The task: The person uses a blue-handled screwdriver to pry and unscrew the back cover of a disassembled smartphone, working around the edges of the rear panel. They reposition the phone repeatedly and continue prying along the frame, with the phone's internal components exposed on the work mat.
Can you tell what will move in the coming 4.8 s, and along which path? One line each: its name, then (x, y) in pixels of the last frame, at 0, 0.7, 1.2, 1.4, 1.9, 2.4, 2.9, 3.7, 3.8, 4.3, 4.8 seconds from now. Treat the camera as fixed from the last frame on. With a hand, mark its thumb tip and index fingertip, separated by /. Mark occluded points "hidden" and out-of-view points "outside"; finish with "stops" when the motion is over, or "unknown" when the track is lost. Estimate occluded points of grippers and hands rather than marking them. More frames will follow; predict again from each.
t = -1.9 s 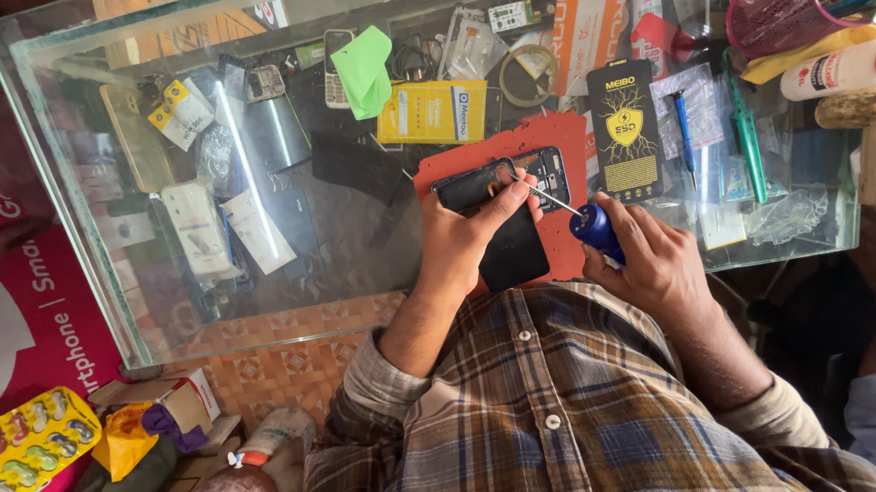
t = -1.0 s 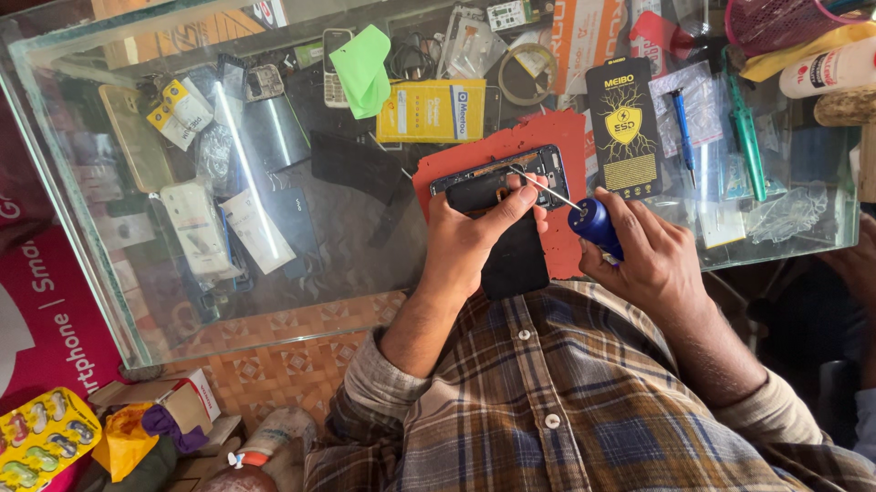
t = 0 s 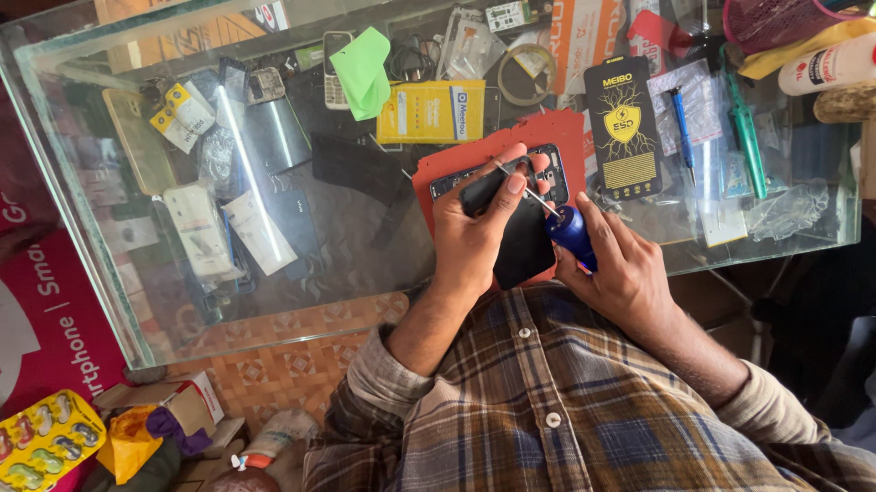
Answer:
blue-handled electric screwdriver: (568, 228) (591, 229) (594, 219) (595, 217) (595, 218) (596, 216) (596, 211) (564, 228) (564, 228) (570, 217) (592, 258)
black phone back cover: (513, 230) (498, 229) (497, 232) (500, 233) (498, 233) (499, 234) (501, 237) (512, 232) (513, 233) (514, 228) (443, 196)
left hand: (519, 180)/(521, 148) (477, 165)/(488, 150) (484, 173)/(492, 159) (487, 176)/(499, 162) (487, 173)/(499, 161) (490, 175)/(502, 160) (503, 179)/(514, 164) (522, 185)/(528, 149) (521, 186)/(527, 150) (512, 176)/(522, 140) (335, 171)/(394, 123)
right hand: (561, 246)/(582, 193) (590, 246)/(606, 190) (590, 242)/(603, 188) (595, 238)/(605, 184) (595, 241)/(603, 188) (597, 238)/(605, 187) (594, 233)/(605, 182) (563, 246)/(572, 191) (563, 246)/(573, 190) (567, 236)/(583, 177) (595, 275)/(602, 223)

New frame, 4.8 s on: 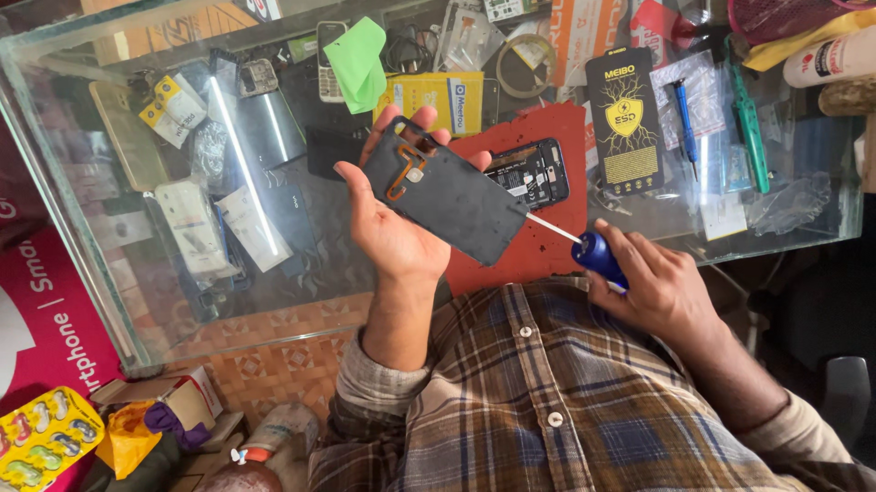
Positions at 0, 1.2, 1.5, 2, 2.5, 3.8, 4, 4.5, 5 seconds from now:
blue-handled electric screwdriver: (593, 253) (580, 259) (579, 256) (593, 243) (588, 219) (554, 264) (550, 265) (556, 260) (560, 251)
black phone back cover: (443, 191) (434, 181) (434, 183) (436, 189) (491, 193) (413, 160) (412, 163) (415, 165) (439, 163)
left hand: (333, 166)/(393, 116) (313, 174)/(368, 113) (315, 175)/(368, 110) (320, 170)/(375, 111) (382, 156)/(473, 114) (365, 186)/(465, 122) (363, 187)/(464, 124) (370, 181)/(471, 133) (402, 178)/(499, 137)
right hand: (595, 270)/(603, 218) (582, 278)/(588, 226) (582, 275)/(589, 224) (591, 264)/(601, 215) (556, 245)/(565, 214) (555, 284)/(561, 233) (553, 288)/(557, 236) (555, 280)/(561, 232) (558, 272)/(566, 223)

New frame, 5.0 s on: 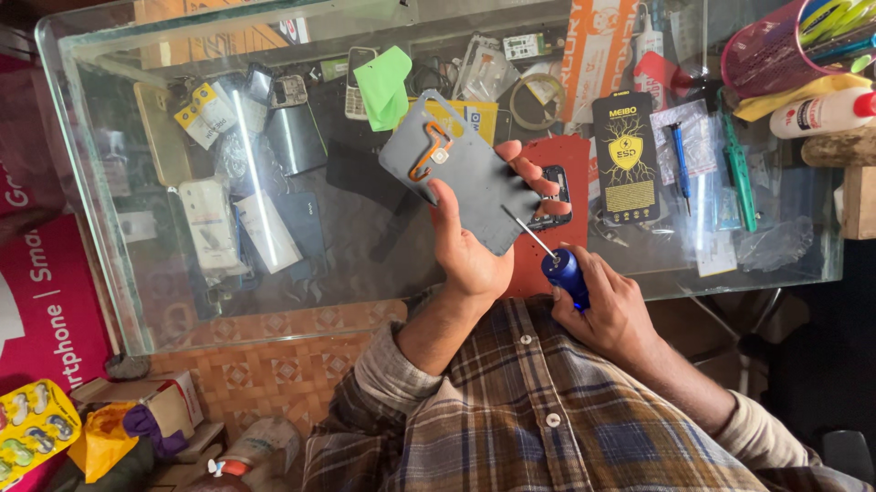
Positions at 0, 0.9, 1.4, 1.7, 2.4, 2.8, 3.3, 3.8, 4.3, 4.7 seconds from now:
blue-handled electric screwdriver: (563, 269) (556, 273) (576, 253) (622, 234) (676, 190) (651, 223) (601, 217) (630, 268) (636, 263) (637, 261)
black phone back cover: (458, 172) (433, 171) (452, 167) (532, 178) (626, 163) (630, 156) stops
opened smartphone with exposed internals: (545, 198) (545, 198) (545, 198) (545, 198) (515, 207) (532, 225) (535, 267) (514, 275) (519, 277) (521, 277)
left hand: (423, 184)/(514, 155) (381, 189)/(484, 148) (411, 175)/(485, 136) (527, 170)/(547, 178) (542, 238)/(524, 169) (555, 225)/(520, 171) (543, 221)/(532, 205) (534, 231)/(532, 215) (540, 235)/(537, 220) (539, 237)/(541, 221)
right hand: (559, 289)/(570, 242) (554, 294)/(561, 249) (572, 275)/(584, 235) (595, 253)/(603, 230) (644, 205)/(682, 181) (606, 234)/(633, 206) (562, 237)/(578, 207) (638, 295)/(639, 225) (649, 287)/(646, 223) (651, 286)/(648, 223)

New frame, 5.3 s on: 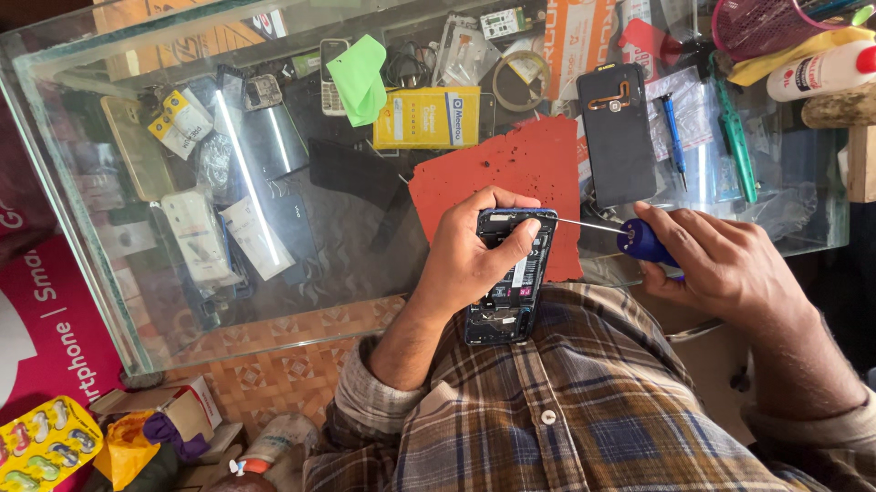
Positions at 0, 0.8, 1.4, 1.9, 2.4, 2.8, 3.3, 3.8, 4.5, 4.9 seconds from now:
blue-handled electric screwdriver: (639, 239) (641, 239) (649, 236) (654, 242) (649, 235) (641, 231) (642, 233) (643, 231) stops
left hand: (536, 228)/(533, 211) (537, 228)/(534, 209) (536, 224)/(531, 207) (537, 222)/(532, 207) (539, 226)/(535, 208) (553, 229)/(550, 213) (554, 228)/(549, 213) (554, 230)/(549, 212) (562, 229)/(556, 210) (555, 222)/(551, 208)
right hand: (646, 261)/(644, 202) (648, 263)/(644, 200) (651, 259)/(659, 200) (660, 272)/(668, 206) (652, 258)/(655, 198) (650, 250)/(646, 198) (649, 252)/(648, 198) (652, 251)/(648, 193) (661, 243)/(655, 186) (653, 245)/(650, 189)

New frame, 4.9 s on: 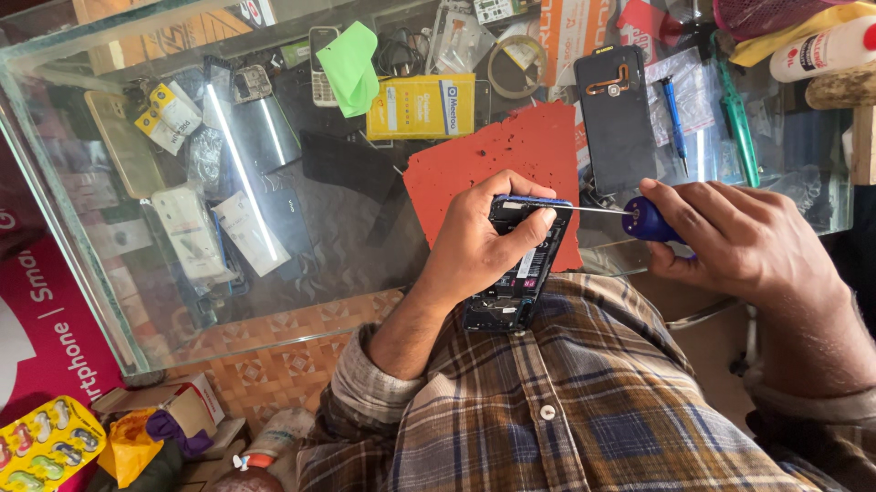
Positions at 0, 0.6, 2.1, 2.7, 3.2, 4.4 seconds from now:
blue-handled electric screwdriver: (643, 219) (640, 222) (631, 223) (626, 225) (635, 208) (523, 266)
opened smartphone with exposed internals: (515, 265) (515, 266) (514, 267) (517, 265) (503, 249) (487, 207)
left hand: (552, 215)/(548, 200) (552, 215)/(545, 200) (552, 214)/(545, 202) (557, 206)/(550, 197) (520, 193)/(502, 171) (556, 198)/(567, 216)
right hand: (651, 237)/(649, 180) (648, 244)/(646, 185) (639, 241)/(639, 185) (638, 240)/(636, 183) (640, 229)/(648, 168) (626, 206)/(631, 188)

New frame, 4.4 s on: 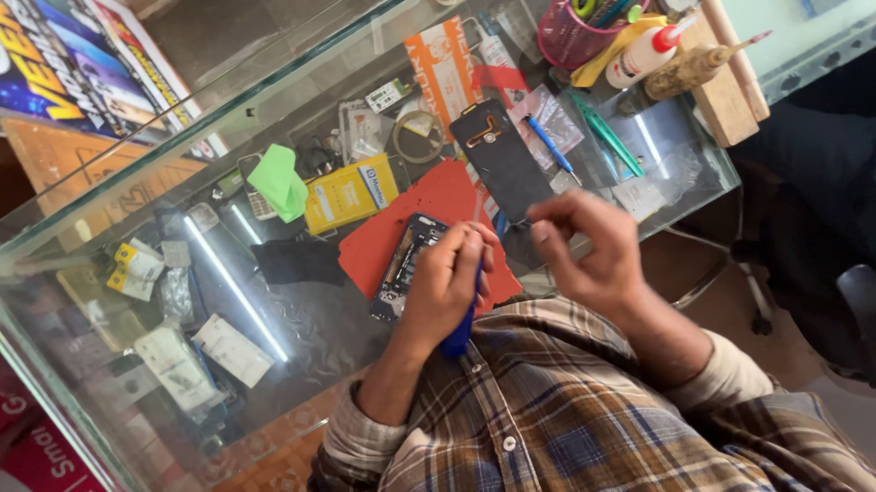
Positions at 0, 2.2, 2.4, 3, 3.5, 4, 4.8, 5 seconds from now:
blue-handled electric screwdriver: (468, 303) (440, 325) (417, 297) (448, 274) (457, 304) (482, 326) (466, 326) (439, 307)
small metal clipper tool: hidden hidden hidden (491, 241) (482, 285) (503, 298) (627, 167) (588, 179)
left hand: (474, 236)/(493, 247) (446, 270)/(465, 291) (427, 246)/(432, 226) (442, 281)/(450, 285) (458, 308)/(453, 319) (478, 335)/(470, 355) (464, 335)/(459, 356) (434, 320)/(441, 342)
right hand: (536, 223)/(534, 207) outside (581, 161)/(578, 172) (490, 259)/(473, 247) (483, 292)/(481, 293) (509, 302)/(507, 312) (605, 186)/(599, 208) (584, 179)/(576, 173)

